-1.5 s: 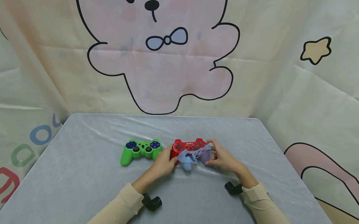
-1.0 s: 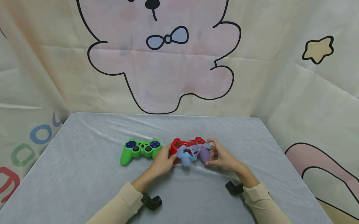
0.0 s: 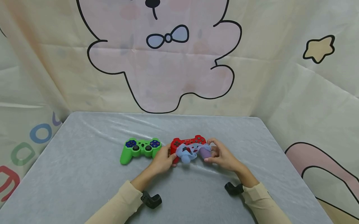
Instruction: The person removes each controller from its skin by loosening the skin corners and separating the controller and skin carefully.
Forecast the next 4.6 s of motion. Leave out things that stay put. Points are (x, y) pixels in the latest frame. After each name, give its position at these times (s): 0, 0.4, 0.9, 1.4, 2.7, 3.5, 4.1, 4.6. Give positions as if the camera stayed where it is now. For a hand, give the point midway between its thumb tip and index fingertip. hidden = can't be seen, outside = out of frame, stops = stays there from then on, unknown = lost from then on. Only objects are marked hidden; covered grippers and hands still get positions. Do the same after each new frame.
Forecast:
left hand: (179, 151) (180, 150) (179, 150) (178, 149) (178, 149) (178, 149) (179, 149) (177, 143)
right hand: (208, 154) (208, 154) (207, 149) (208, 155) (210, 157) (208, 161) (208, 157) (204, 155)

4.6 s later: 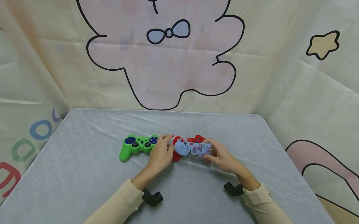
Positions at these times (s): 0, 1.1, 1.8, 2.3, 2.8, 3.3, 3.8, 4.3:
light blue silicone controller skin: (192, 148) (191, 143) (194, 144) (192, 142) (191, 143) (194, 141) (193, 141) (196, 141)
right hand: (204, 153) (207, 143) (208, 146) (211, 142) (211, 138) (212, 138) (211, 139) (214, 137)

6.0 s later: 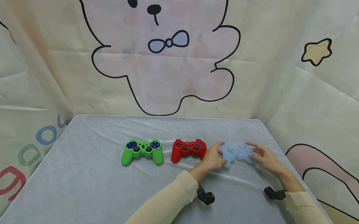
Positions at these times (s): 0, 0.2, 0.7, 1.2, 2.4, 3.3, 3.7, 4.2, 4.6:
red game controller: (189, 149) (189, 149) (189, 149) (189, 149) (189, 149) (190, 149) (191, 149) (195, 150) (200, 153)
left hand: (229, 152) (229, 154) (227, 155) (227, 155) (206, 146) (178, 152) (178, 151) (182, 152) (187, 156)
right hand: (251, 149) (250, 151) (253, 154) (253, 152) (216, 147) (207, 149) (207, 150) (211, 150) (216, 154)

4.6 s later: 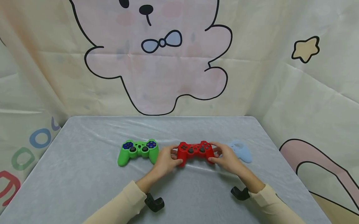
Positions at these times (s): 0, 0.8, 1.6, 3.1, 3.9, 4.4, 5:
green silicone controller skin: (139, 150) (139, 150) (139, 150) (138, 152) (136, 158) (136, 159) (136, 167)
dark blue game controller: (139, 146) (139, 146) (139, 146) (138, 150) (136, 156) (136, 158) (135, 164)
left hand: (183, 155) (184, 158) (152, 138) (129, 147) (129, 146) (130, 153) (127, 162)
right hand: (211, 151) (214, 153) (174, 148) (155, 150) (150, 155) (150, 157) (149, 164)

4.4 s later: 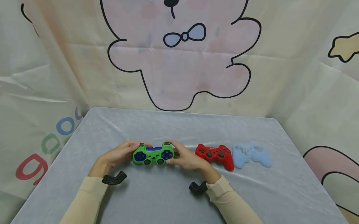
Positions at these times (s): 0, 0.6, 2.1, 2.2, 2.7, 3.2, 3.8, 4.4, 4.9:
green silicone controller skin: (153, 154) (153, 161) (156, 152) (157, 151) (157, 150) (157, 149) (157, 156) (157, 161) (157, 162)
dark blue game controller: (153, 152) (153, 159) (156, 150) (157, 149) (158, 147) (157, 146) (157, 153) (157, 158) (156, 159)
left hand: (148, 147) (144, 156) (143, 148) (144, 149) (141, 148) (146, 143) (148, 153) (149, 156) (149, 157)
right hand: (167, 153) (165, 159) (169, 152) (170, 150) (171, 150) (172, 147) (169, 148) (171, 159) (173, 161)

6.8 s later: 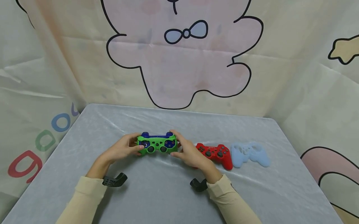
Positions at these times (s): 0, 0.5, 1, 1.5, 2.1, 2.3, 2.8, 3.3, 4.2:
green silicone controller skin: (157, 144) (157, 143) (158, 143) (161, 141) (161, 141) (161, 140) (162, 143) (162, 144) (165, 145)
left hand: (146, 141) (150, 140) (146, 140) (148, 138) (147, 144) (149, 138) (155, 145) (156, 146) (167, 149)

